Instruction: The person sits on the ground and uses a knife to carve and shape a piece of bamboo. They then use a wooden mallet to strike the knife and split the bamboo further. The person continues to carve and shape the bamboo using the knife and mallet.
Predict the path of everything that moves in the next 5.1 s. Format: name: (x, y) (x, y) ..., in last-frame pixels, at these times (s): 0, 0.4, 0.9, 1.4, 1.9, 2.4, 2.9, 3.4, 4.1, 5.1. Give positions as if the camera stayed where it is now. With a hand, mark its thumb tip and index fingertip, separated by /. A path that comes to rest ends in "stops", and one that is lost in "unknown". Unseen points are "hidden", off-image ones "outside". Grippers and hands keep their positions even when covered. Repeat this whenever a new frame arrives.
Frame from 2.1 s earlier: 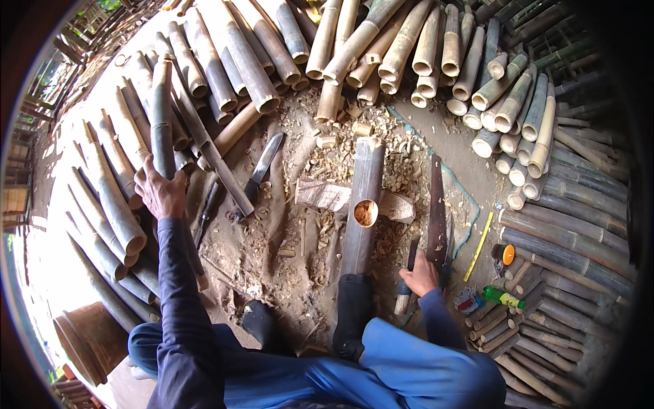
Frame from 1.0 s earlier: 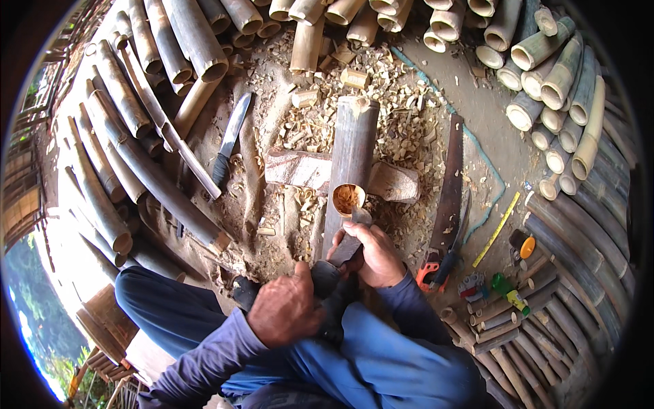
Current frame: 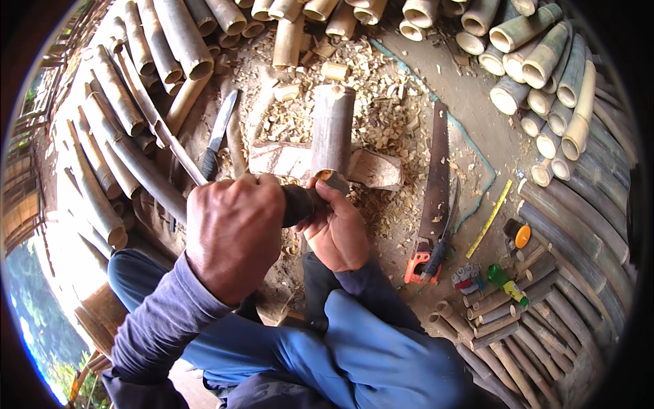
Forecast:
curved carving knife with wrapped handle: (299, 202) (320, 197) (317, 250) (298, 236) (309, 201) (349, 179) (362, 182) (353, 245) (388, 245) (357, 285)
metal chisel: (168, 205) (168, 205) (168, 205) (168, 205) (168, 205) (168, 205) (168, 205) (168, 205) hidden (196, 227)
left hand: (264, 215)/(257, 209) (274, 205)/(272, 198) (301, 283)/(295, 270) (279, 264)/(270, 251) (281, 230)/(271, 227) (392, 200)/(424, 154) (395, 217)/(402, 156) (224, 204)/(213, 162) (185, 164)/(184, 160) (157, 170)/(174, 168)
right hand: (326, 185)/(312, 184) (324, 190)/(304, 187) (325, 216)/(317, 236) (315, 207)/(304, 218) (324, 198)/(306, 200) (385, 185)/(391, 182) (377, 201)/(370, 185) (345, 231)/(345, 232) (377, 265)/(393, 256) (411, 325)/(444, 244)

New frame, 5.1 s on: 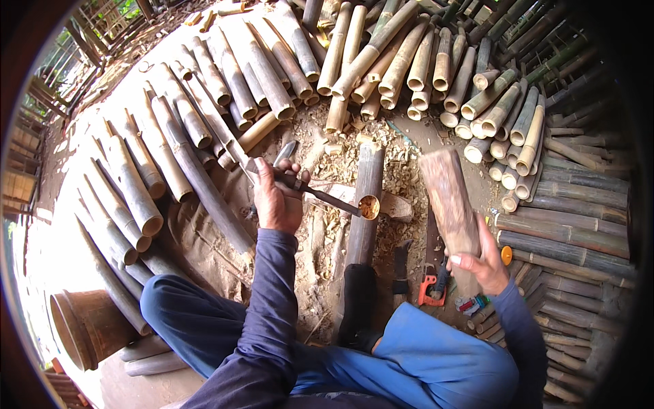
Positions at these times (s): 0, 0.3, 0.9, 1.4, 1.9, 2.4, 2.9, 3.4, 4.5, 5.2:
metal chisel: (312, 191) (336, 186) hidden hidden (347, 204) (337, 201) hidden hidden (405, 219) (423, 227)
wooden mallet block: (452, 217) (409, 147) (341, 178) (336, 170) (357, 160) (340, 164) (328, 168) (372, 180) (445, 197) (441, 247)
left hand: (260, 160)/(273, 165) (317, 161)/(325, 165) (342, 175)/(342, 167) (369, 186)/(364, 177) (362, 194)/(360, 187) (364, 198)/(360, 185) (374, 204)/(372, 192) (388, 194)/(386, 179) (438, 248)/(443, 227) (419, 240)/(418, 227)
right hand: (456, 263)/(459, 219) (418, 208)/(429, 122) (388, 190)/(334, 162) (389, 203)/(330, 145) (411, 213)/(368, 141) (398, 214)/(351, 144) (396, 217)/(345, 163) (415, 221)/(391, 167) (463, 258)/(491, 199) (446, 277)/(482, 243)

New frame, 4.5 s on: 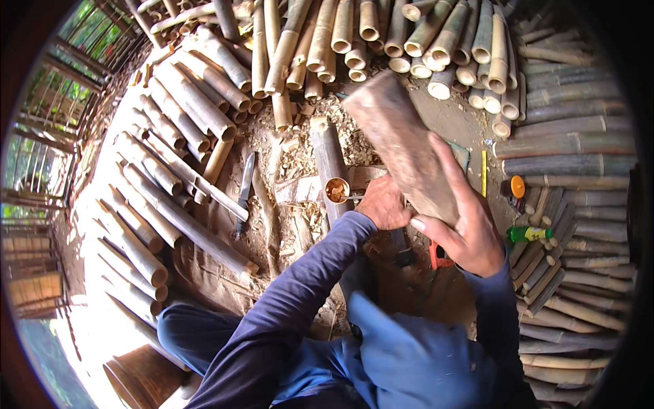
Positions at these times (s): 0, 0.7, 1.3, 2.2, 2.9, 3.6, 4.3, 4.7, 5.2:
bamboo tube with carved holes: (335, 190) (335, 190) (335, 190) (335, 190) (335, 190) (301, 192) (350, 219) stops
metal chisel: (358, 197) (383, 197) (386, 144) (273, 143) (288, 243) (295, 246) stops
wooden mallet block: (407, 153) (429, 206) (449, 205) (420, 196) (474, 176) stops
left hand: (420, 210)/(420, 185) (399, 207)/(395, 194) (403, 159)/(395, 157) (300, 139)/(302, 142) (308, 243)/(295, 235) (317, 208)/(307, 176) (348, 216)/(355, 197) (365, 226)/(352, 218) (356, 225)/(345, 215)
right hand: (428, 223)/(438, 141) (428, 245)/(461, 192) (437, 227)/(470, 184) (410, 224)/(438, 178) (440, 243)/(444, 239) unknown

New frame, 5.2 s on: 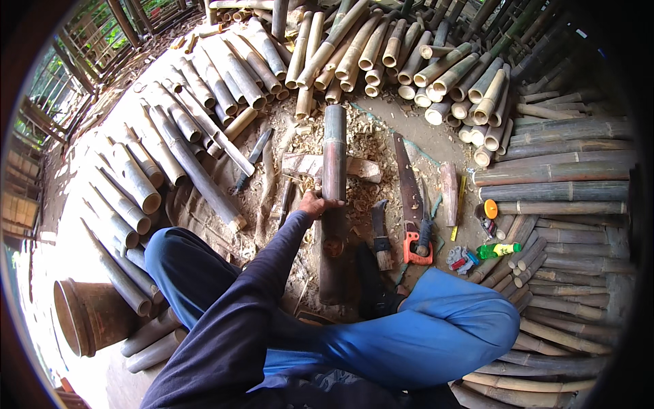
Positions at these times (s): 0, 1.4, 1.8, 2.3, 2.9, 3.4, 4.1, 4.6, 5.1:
bamboo tube with carved holes: (333, 199) (334, 178) stops
wooden mallet block: (450, 194) (453, 200) (452, 197) (434, 156) (410, 119) (409, 111) (372, 77) (411, 46) (390, 99)
long straight knife with black handle: (252, 158) (250, 159) (304, 155) (314, 160) (312, 160) (312, 161) (308, 166) stops
left hand: (341, 204)/(331, 199) (242, 172)/(233, 173) (295, 158)/(286, 162) (306, 160)/(290, 162) (305, 161)/(290, 161) (304, 162)/(290, 163) (301, 167)/(282, 166) (302, 169)/(284, 167) (306, 173)/(287, 173)

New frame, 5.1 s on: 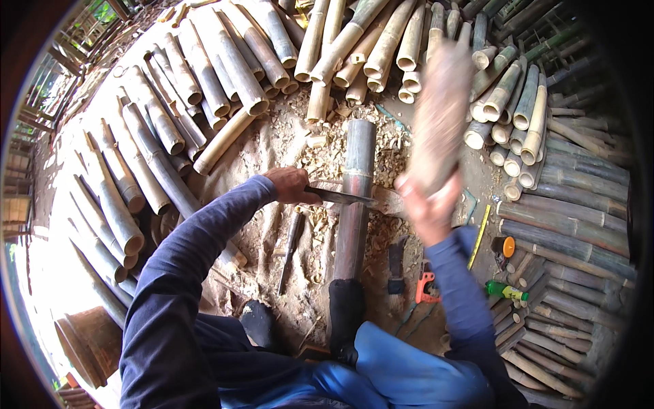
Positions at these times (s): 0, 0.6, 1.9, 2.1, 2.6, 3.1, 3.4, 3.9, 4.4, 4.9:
wooden mallet block: (439, 128) (453, 177) (360, 299) (365, 262) (367, 243) (370, 256) (368, 250) (437, 176) (431, 184) (391, 166)
long straight knife with black handle: (325, 194) (329, 193) (319, 236) (318, 234) (316, 231) (321, 230) (321, 228) (322, 222) (326, 193) (330, 194)
left hand: (319, 204)/(295, 197) (318, 202)/(294, 200) (291, 232)/(289, 230) (289, 230)/(288, 228) (290, 230)/(290, 226) (291, 227)/(291, 222) (294, 225)/(293, 219) (306, 229)/(302, 222) (318, 200)/(297, 196) (315, 202)/(293, 196)
right hand: (396, 187)/(419, 158) (443, 224)/(443, 197) (399, 263)/(393, 244) (405, 247)/(391, 231) (403, 235)/(393, 228) (397, 247)/(389, 239) (396, 244)/(387, 233) (432, 240)/(441, 198) (426, 228)/(434, 199) (402, 211)/(415, 179)

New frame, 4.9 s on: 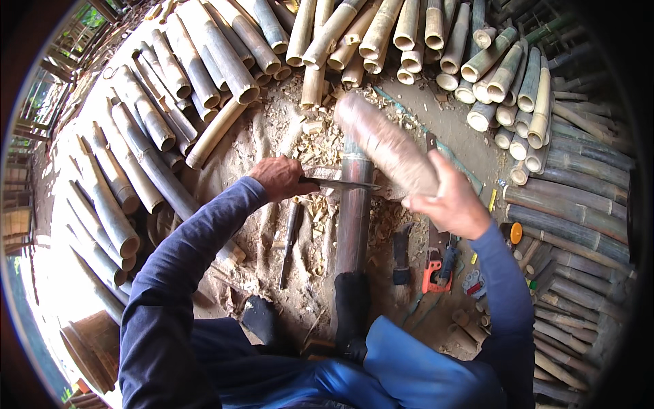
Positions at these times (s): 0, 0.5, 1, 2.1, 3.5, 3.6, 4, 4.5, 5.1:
wooden mallet block: (390, 151) (399, 104) (428, 136) (371, 260) (377, 180) (404, 142) (408, 168) (376, 167) (366, 152)
long straight knife with black handle: (327, 183) (319, 184) (325, 220) (320, 219) (307, 197) (321, 168) (323, 188) stops
left hand: (312, 192)/(288, 187) (311, 194)/(285, 188) (307, 221)/(294, 208) (294, 217)/(287, 216) (301, 214)/(304, 203) (309, 197)/(305, 188) (313, 194)/(292, 190) (316, 193)/(296, 187) (312, 197)/(289, 195)
right hand: (405, 200)/(417, 165) (410, 167)/(418, 135) (422, 191)/(422, 160) (404, 229)/(397, 217) (412, 211)/(417, 180) (417, 199)/(431, 166) (409, 220)/(427, 183) (385, 210)/(407, 178) (383, 199)/(387, 177)

